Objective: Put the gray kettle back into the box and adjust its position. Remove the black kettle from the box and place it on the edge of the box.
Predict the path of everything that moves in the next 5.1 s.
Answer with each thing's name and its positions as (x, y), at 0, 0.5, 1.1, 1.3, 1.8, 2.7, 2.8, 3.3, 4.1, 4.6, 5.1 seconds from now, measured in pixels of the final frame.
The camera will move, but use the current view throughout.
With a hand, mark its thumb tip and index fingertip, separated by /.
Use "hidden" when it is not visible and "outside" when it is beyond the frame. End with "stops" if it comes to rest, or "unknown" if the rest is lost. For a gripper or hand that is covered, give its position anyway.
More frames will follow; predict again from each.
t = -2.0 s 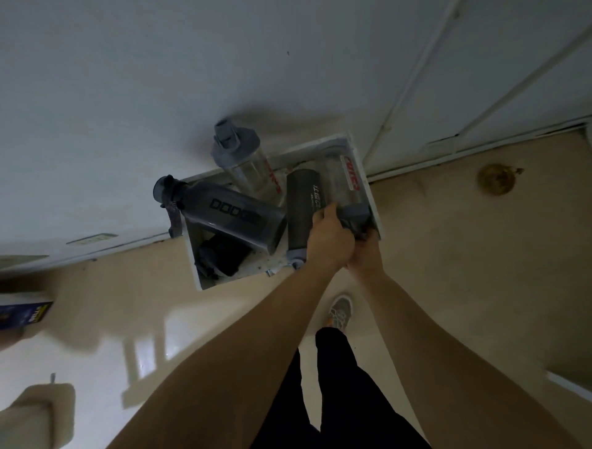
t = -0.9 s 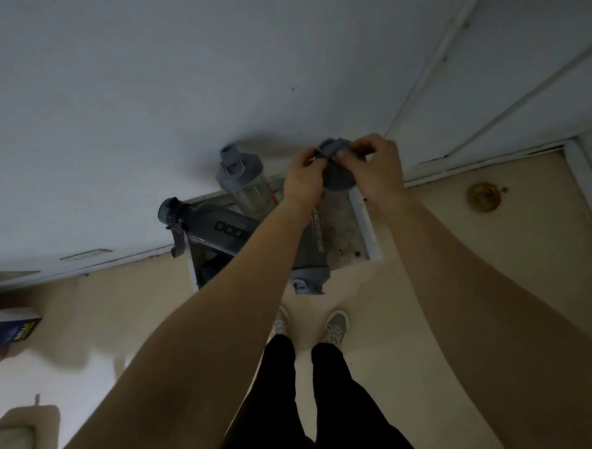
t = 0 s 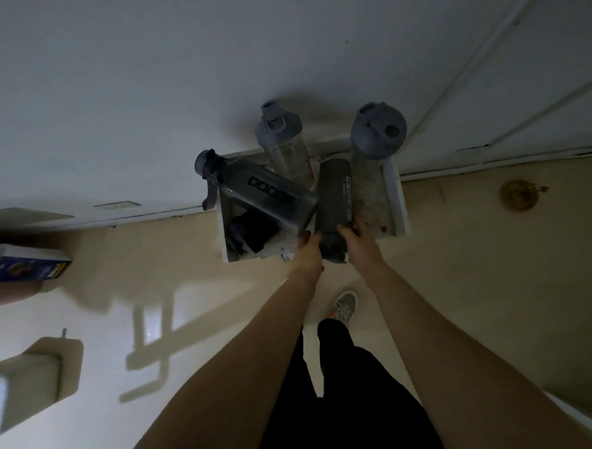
dark gray shaker bottle with gray lid: (334, 207) (362, 219) (390, 195) (391, 194) (382, 195) stops
smoky black square bottle with strap: (262, 191) (262, 191) (262, 191) (262, 191) (262, 191) (263, 191) (262, 192) (300, 193) (327, 202) stops
left hand: (321, 236)/(315, 232) (356, 227)/(344, 215) (368, 183)/(371, 198) (371, 187)/(374, 203) (320, 211)/(328, 220) (219, 149)/(202, 148) (221, 144)/(199, 145) (315, 179)/(282, 143) (334, 221)/(321, 179) (320, 227)/(304, 176) (245, 147)/(248, 155)
right hand: (337, 225)/(339, 215) (381, 211)/(376, 213) (408, 172)/(397, 180) (414, 175)/(399, 180) (386, 239)/(372, 248) (294, 205)/(305, 211) (297, 215)/(303, 215) (328, 237)/(322, 237) (326, 230)/(316, 225) (329, 234)/(322, 242) (308, 117)/(320, 136)

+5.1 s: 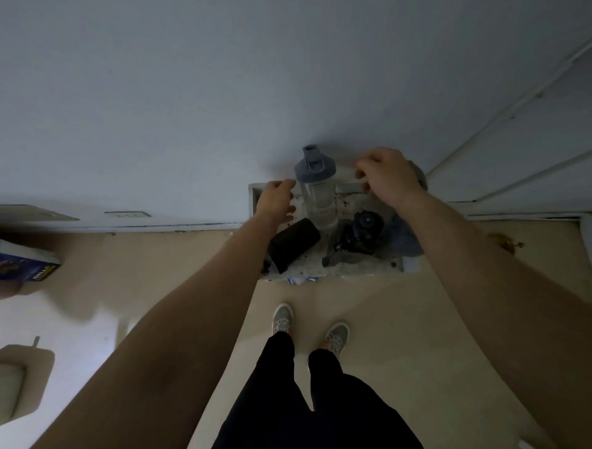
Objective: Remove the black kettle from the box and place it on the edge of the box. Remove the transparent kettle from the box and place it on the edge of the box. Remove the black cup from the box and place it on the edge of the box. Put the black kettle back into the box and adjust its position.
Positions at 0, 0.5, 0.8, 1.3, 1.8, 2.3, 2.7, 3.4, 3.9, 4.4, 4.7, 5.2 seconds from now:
clear shaker bottle with gray flip cap: (318, 188) (319, 188) (331, 185) (355, 194) (354, 189) stops
small black cup with lid: (292, 244) (292, 244) (292, 244) (292, 244) (292, 244) (291, 243) (288, 233) (299, 193) (298, 198) (301, 202) stops
left hand: (293, 181)/(290, 187) (307, 156)/(312, 174) (322, 161)/(324, 172) (351, 171)/(342, 177) (331, 191)/(317, 189) (276, 245)/(267, 228) (276, 228)/(276, 224) (287, 193)/(285, 189) (282, 208)/(277, 204) (329, 234)/(328, 244) (341, 235)/(360, 247) (342, 238)/(351, 247)
right hand: (359, 167)/(363, 181) (319, 157)/(323, 175) (332, 162)/(328, 174) (349, 166)/(347, 184) (360, 162)/(366, 171) (290, 261)/(296, 265) (282, 235)/(296, 231) (299, 191)/(311, 194) (299, 205)/(306, 207) (364, 266)/(350, 269) (372, 245)/(353, 246) (375, 252)/(356, 253)

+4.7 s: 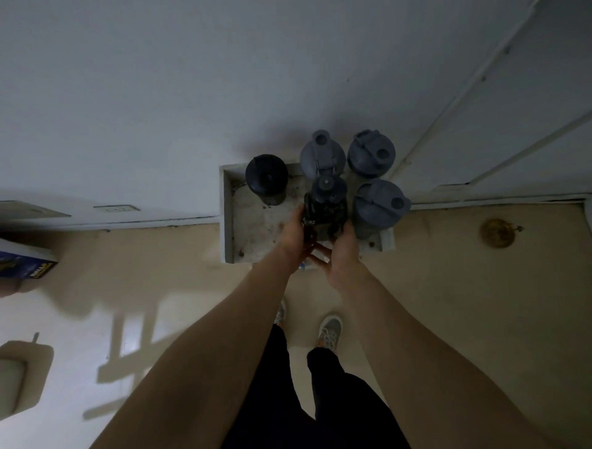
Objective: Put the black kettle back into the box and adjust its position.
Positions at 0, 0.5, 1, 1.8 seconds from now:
left hand: (306, 210)/(325, 221) (307, 213)/(319, 224) (244, 175)/(243, 186) (251, 170)/(249, 178)
right hand: (339, 220)/(323, 224) (343, 227)/(326, 230) (269, 187)/(276, 197) (271, 192)/(268, 203)

